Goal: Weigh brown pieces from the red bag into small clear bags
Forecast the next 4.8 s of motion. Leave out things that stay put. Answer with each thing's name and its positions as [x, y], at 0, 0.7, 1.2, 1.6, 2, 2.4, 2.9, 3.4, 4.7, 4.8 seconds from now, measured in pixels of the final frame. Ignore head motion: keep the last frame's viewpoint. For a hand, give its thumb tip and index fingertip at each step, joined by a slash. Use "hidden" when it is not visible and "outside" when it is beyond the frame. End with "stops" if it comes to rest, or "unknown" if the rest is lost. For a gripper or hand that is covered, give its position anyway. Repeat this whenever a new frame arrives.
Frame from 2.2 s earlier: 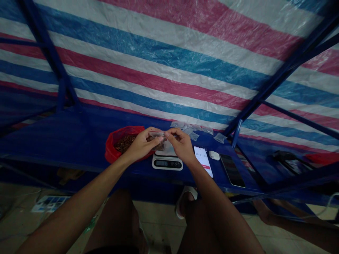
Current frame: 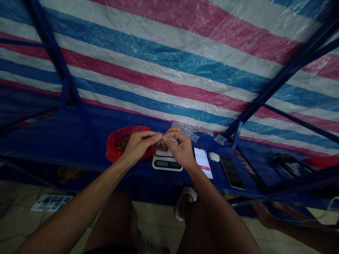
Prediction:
small clear zip bag: [162, 143] [160, 137] [161, 120] [160, 126] [160, 133] stops
red plastic bag of brown pieces: [126, 144] [126, 144] [133, 146] [130, 149] [131, 146] [131, 145] [132, 145] [132, 145] stops
left hand: [163, 136]/[163, 136] [160, 125]/[160, 128] [162, 116]/[163, 114] [138, 141]/[142, 142] [146, 141]/[147, 141] [144, 146]/[147, 147] [144, 149]/[148, 150] [138, 146]/[142, 149] [167, 141]/[172, 142] [167, 142]/[172, 142]
right hand: [162, 137]/[163, 139] [168, 133]/[168, 135] [152, 146]/[146, 137] [150, 142]/[145, 141] [151, 148]/[147, 147] [144, 161]/[141, 160] [147, 164]/[145, 164] [151, 153]/[145, 154] [178, 155]/[177, 143] [179, 160]/[176, 144]

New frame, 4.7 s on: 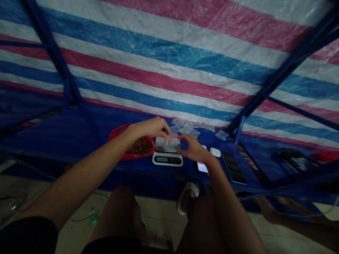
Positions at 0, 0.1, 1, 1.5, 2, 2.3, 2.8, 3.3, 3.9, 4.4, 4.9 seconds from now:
left hand: [166, 137]/[171, 138] [166, 137]/[171, 138] [167, 138]/[173, 139] [167, 139]/[173, 140] [167, 139]/[173, 140] [167, 139]/[173, 140] [168, 133]/[174, 134] [140, 150]/[144, 142] [142, 138]/[145, 140] [168, 137]/[171, 139] [169, 138]/[172, 140]
right hand: [178, 151]/[176, 139] [179, 156]/[175, 140] [179, 144]/[173, 134] [176, 143]/[172, 135] [176, 142]/[172, 134] [176, 142]/[172, 135] [175, 141]/[171, 134] [174, 140]/[170, 134] [173, 139]/[169, 134] [176, 137]/[172, 133] [176, 136]/[173, 134]

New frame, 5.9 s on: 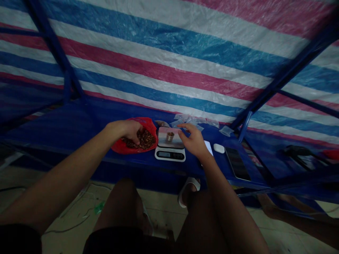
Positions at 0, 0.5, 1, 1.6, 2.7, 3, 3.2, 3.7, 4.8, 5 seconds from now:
left hand: [136, 142]/[140, 137] [143, 133]/[146, 135] [172, 131]/[174, 133] [173, 130]/[174, 133] [135, 143]/[139, 139] [134, 140]/[140, 139] [135, 140]/[139, 140] [154, 129]/[157, 129] [172, 134]/[176, 134] [171, 133]/[175, 133]
right hand: [179, 131]/[175, 127] [179, 132]/[175, 127] [179, 132]/[175, 129] [179, 133]/[175, 130] [176, 134]/[173, 134] [177, 132]/[176, 133] [176, 130]/[175, 130] [177, 130]/[174, 129] [199, 134]/[196, 130] [198, 134]/[196, 132]

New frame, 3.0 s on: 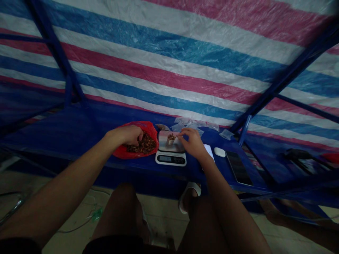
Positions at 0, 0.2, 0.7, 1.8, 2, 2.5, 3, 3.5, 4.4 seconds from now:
left hand: [135, 144]/[140, 143] [135, 143]/[139, 144] [155, 133]/[158, 133] [173, 138]/[177, 137] [172, 137]/[176, 137] [166, 132]/[169, 133] [163, 138]/[164, 140] [158, 143]/[164, 147] [138, 139]/[141, 143]
right hand: [178, 136]/[177, 136] [177, 134]/[175, 134] [178, 133]/[175, 133] [199, 137]/[197, 134] [198, 137]/[196, 135] [198, 139]/[196, 138] [180, 145]/[179, 146] [180, 147]/[178, 149] [177, 147]/[176, 150]

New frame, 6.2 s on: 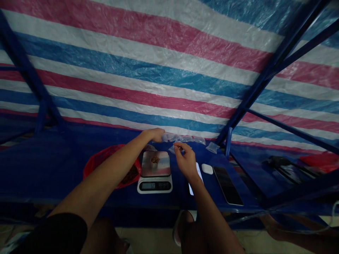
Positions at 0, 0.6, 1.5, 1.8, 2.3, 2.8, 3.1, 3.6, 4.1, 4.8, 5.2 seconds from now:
small clear zip bag: hidden [124, 148] [144, 162] [143, 164] [142, 163] [140, 163] [138, 162] [122, 165] [135, 157] [151, 146] [159, 142]
right hand: [176, 147]/[172, 145] [161, 164]/[158, 154] [155, 166]/[153, 159] [154, 167]/[152, 159] [151, 166]/[145, 158] [151, 163]/[144, 153] [151, 161]/[145, 150] [156, 165]/[154, 156] [162, 154]/[160, 149] [154, 143]/[155, 139] [163, 137]/[163, 137]

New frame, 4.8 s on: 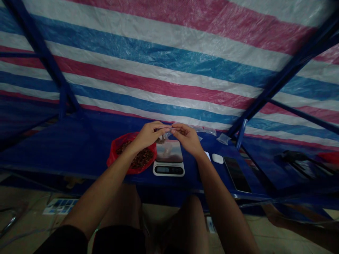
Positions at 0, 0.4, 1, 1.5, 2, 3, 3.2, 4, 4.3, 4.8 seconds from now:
small clear zip bag: [165, 134] [172, 130] [175, 129] [173, 136] stops
left hand: [169, 130]/[172, 129] [138, 140]/[133, 129] [136, 131]/[135, 128] [137, 151]/[139, 144] [136, 144]/[140, 143] [142, 145]/[146, 145] [139, 147]/[143, 146] [137, 146]/[142, 144] [148, 142]/[153, 142] [165, 146]/[171, 148]
right hand: [170, 131]/[170, 127] [176, 126]/[176, 126] [179, 129]/[179, 129] [178, 134]/[176, 132] [179, 140]/[178, 138] [182, 165]/[179, 155] [181, 169]/[176, 157] [182, 168]/[180, 154] [181, 166]/[180, 154] [180, 165]/[180, 155]

